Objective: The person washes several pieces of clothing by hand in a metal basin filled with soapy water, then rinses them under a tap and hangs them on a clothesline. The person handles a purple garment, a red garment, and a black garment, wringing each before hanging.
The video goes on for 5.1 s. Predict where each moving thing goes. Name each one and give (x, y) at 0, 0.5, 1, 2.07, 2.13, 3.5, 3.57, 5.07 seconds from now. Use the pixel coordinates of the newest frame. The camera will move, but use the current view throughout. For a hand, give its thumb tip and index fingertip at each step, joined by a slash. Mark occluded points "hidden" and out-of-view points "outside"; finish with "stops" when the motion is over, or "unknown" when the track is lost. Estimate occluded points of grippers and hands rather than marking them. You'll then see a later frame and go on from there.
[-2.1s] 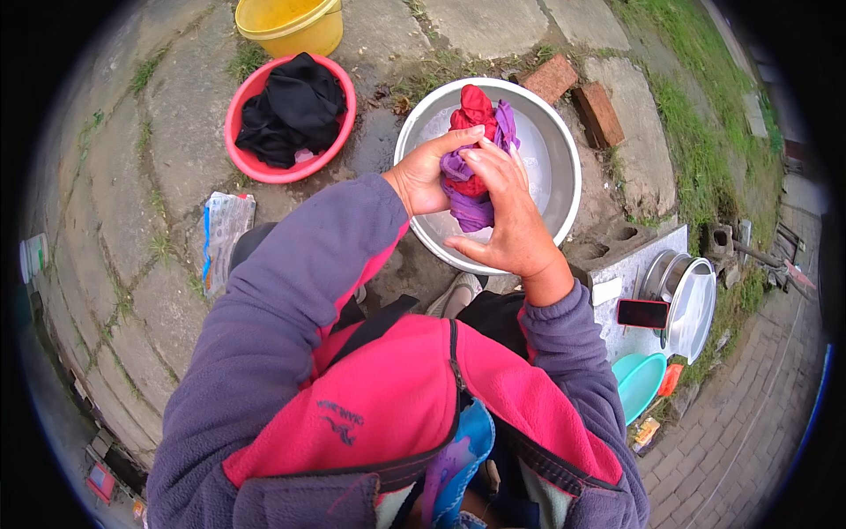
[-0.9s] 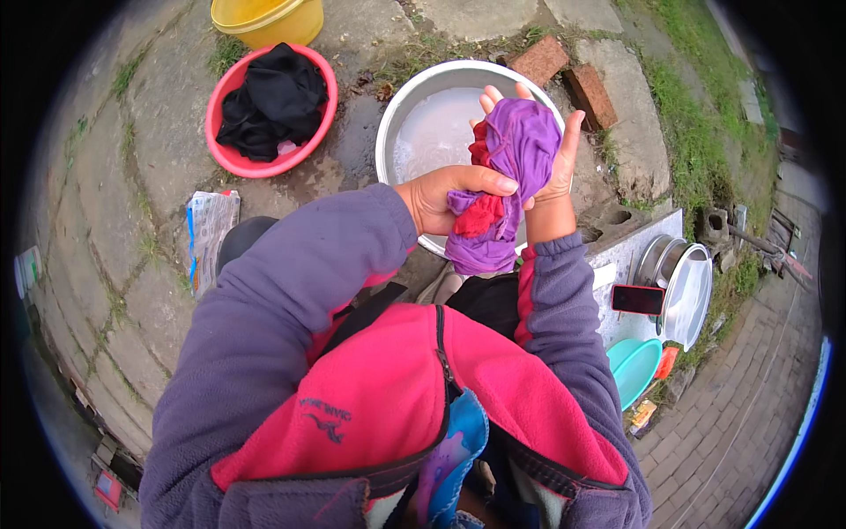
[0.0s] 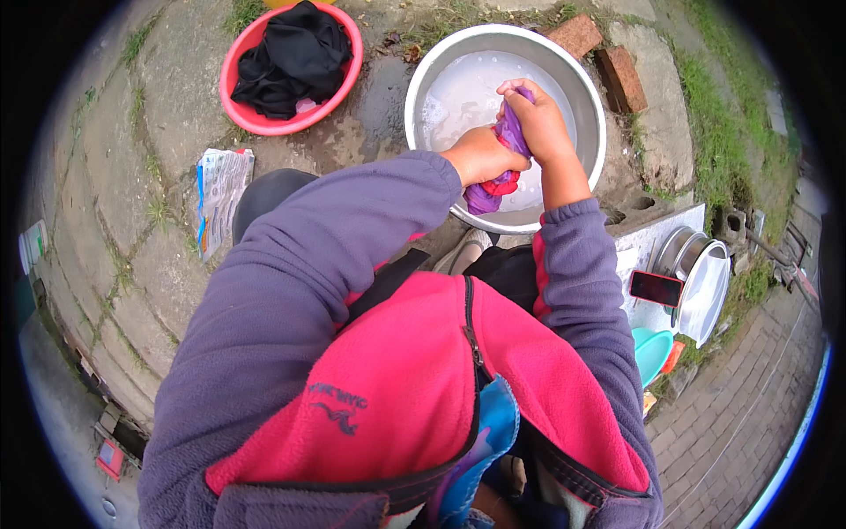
purple underwear: (510, 135) (533, 113) (501, 93) (201, 167) (140, 170) hidden hidden hidden
red underwear: (501, 181) (513, 120) (469, 96) (123, 167) (70, 165) hidden hidden hidden
left hand: (525, 169)/(515, 155) (537, 155)/(506, 113) (500, 131)/(474, 85) (197, 200)/(211, 132) (82, 222)/(127, 134) unknown
right hand: (505, 93)/(499, 93) (557, 77)/(550, 65) (540, 112)/(543, 90) (564, 270)/(546, 246) (588, 287)/(568, 260) unknown

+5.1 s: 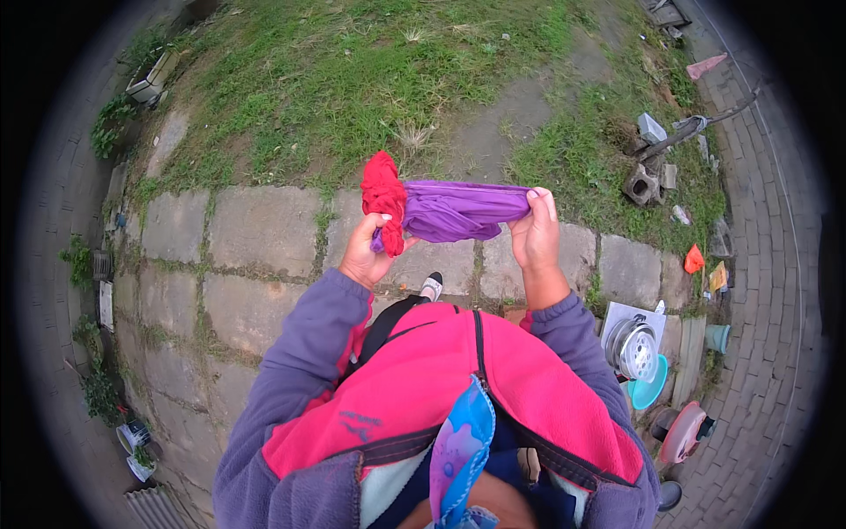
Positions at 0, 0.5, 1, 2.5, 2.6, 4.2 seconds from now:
purple underwear: (456, 210) (518, 91) (556, 36) (647, 10) (648, 12) outside
red underwear: (382, 196) (454, 106) (492, 36) outside outside outside
left hand: (384, 222)/(395, 204) (444, 114)/(449, 91) (480, 34)/(494, 32) outside outside outside
right hand: (526, 195)/(528, 194) (567, 57)/(571, 57) (606, 25)/(610, 27) (653, 7)/(653, 8) stops

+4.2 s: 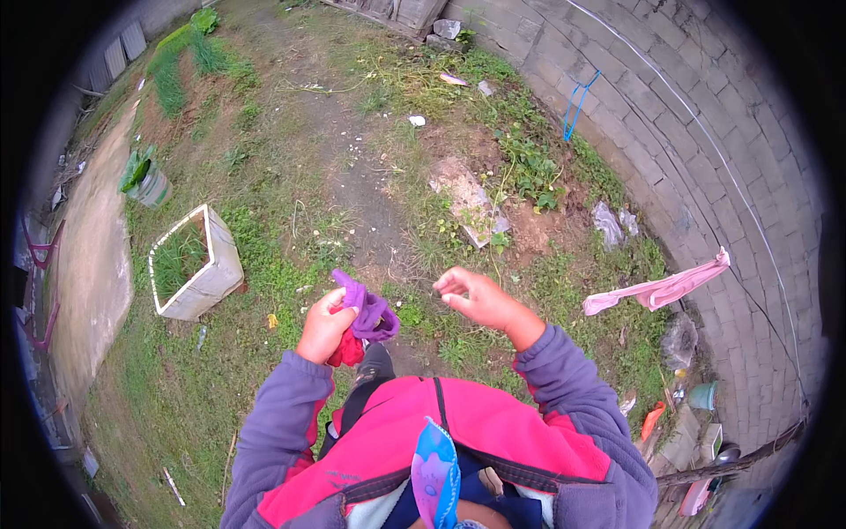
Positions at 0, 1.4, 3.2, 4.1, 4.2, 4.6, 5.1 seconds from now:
purple underwear: (369, 312) (363, 114) (413, 143) (472, 90) (478, 88) (529, 102) (533, 108)
red underwear: (346, 349) (349, 106) (369, 146) (374, 155) (377, 155) (403, 149) (419, 150)
blue clothes hanger: (576, 106) (472, 92) (428, 69) (511, 37) (519, 38) (570, 68) (573, 77)
left hand: (356, 308)/(363, 292) (359, 79)/(364, 81) (382, 114)/(373, 118) (367, 122)/(367, 120) (375, 121)/(375, 119) (408, 121)/(411, 122) (424, 124)/(426, 126)
right hand: (452, 299)/(447, 287) (491, 122)/(483, 124) (407, 101)/(408, 98) (485, 41)/(485, 42) (504, 37)/(503, 38) (560, 59)/(560, 61) (562, 72)/(562, 73)

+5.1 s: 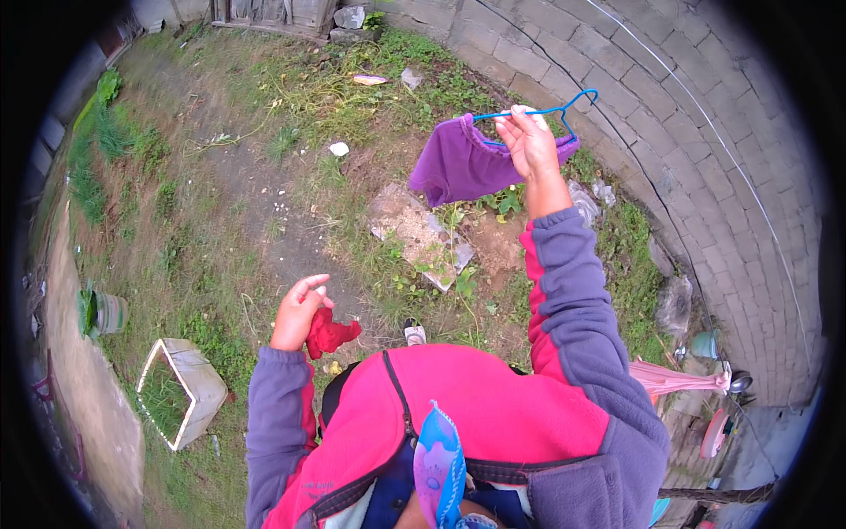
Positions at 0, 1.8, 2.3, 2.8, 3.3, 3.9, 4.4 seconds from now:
purple underwear: (476, 167) (482, 192) stops
red underwear: (329, 333) (279, 310) (262, 288) (265, 226) (241, 147) (279, 78) (292, 54)
blue clothes hanger: (537, 122) (519, 158) stops
left hand: (322, 290)/(326, 278) (265, 337)/(250, 302) (238, 342)/(223, 320) (249, 243)/(247, 234) (231, 148)/(241, 134) (250, 74)/(257, 66) (268, 33)/(276, 38)
right hand: (516, 108)/(515, 108) (303, 281)/(287, 267) (265, 285)/(257, 273) (298, 205)/(297, 194) (265, 143)/(262, 137) (319, 64)/(321, 63) (347, 51)/(353, 49)

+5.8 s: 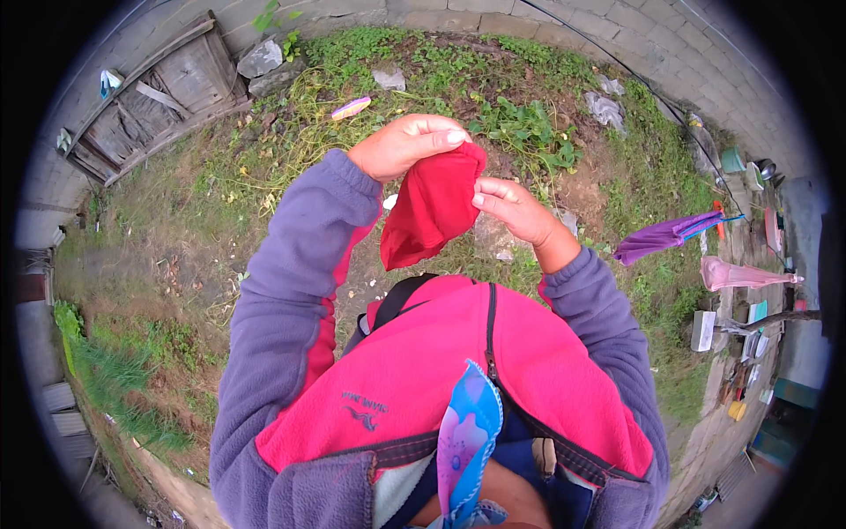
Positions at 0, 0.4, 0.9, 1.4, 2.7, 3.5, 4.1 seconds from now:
red underwear: (434, 201) (454, 201) (465, 150) (502, 179) (537, 82) (518, 112) (517, 86)
left hand: (455, 135)/(469, 152) (409, 184)/(399, 194) (349, 141)/(350, 120) (373, 160)/(381, 168) outside (440, 17)/(432, 22) (467, 286)/(472, 280)
right hand: (472, 205)/(462, 200) (544, 157)/(543, 171) (601, 156)/(615, 155) (650, 159)/(642, 163) (627, 49)/(628, 33) (640, 132)/(642, 118) (537, 421)/(538, 421)

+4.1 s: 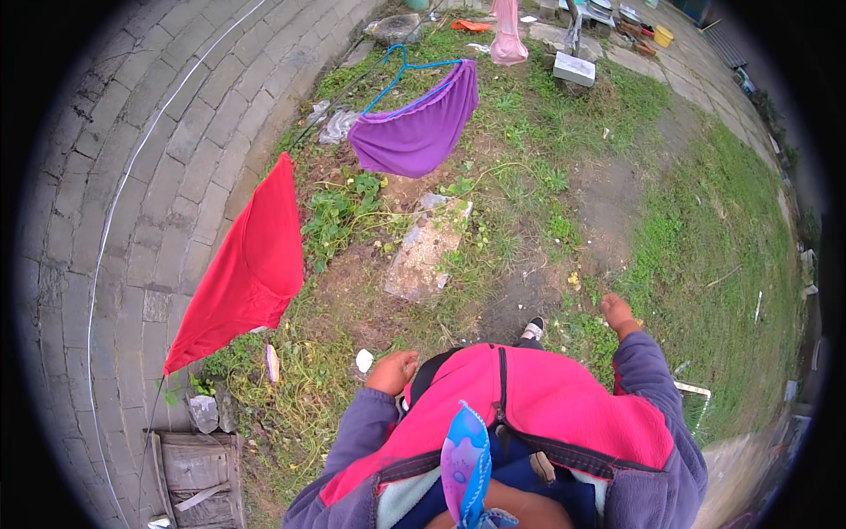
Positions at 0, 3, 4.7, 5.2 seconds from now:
left hand: (414, 365)/(414, 356) (643, 81)/(639, 83) (675, 46)/(673, 47) (672, 34)/(671, 36)
right hand: (600, 308)/(602, 306) (728, 109)/(726, 109) (721, 64)/(722, 66) (699, 33)/(698, 34)

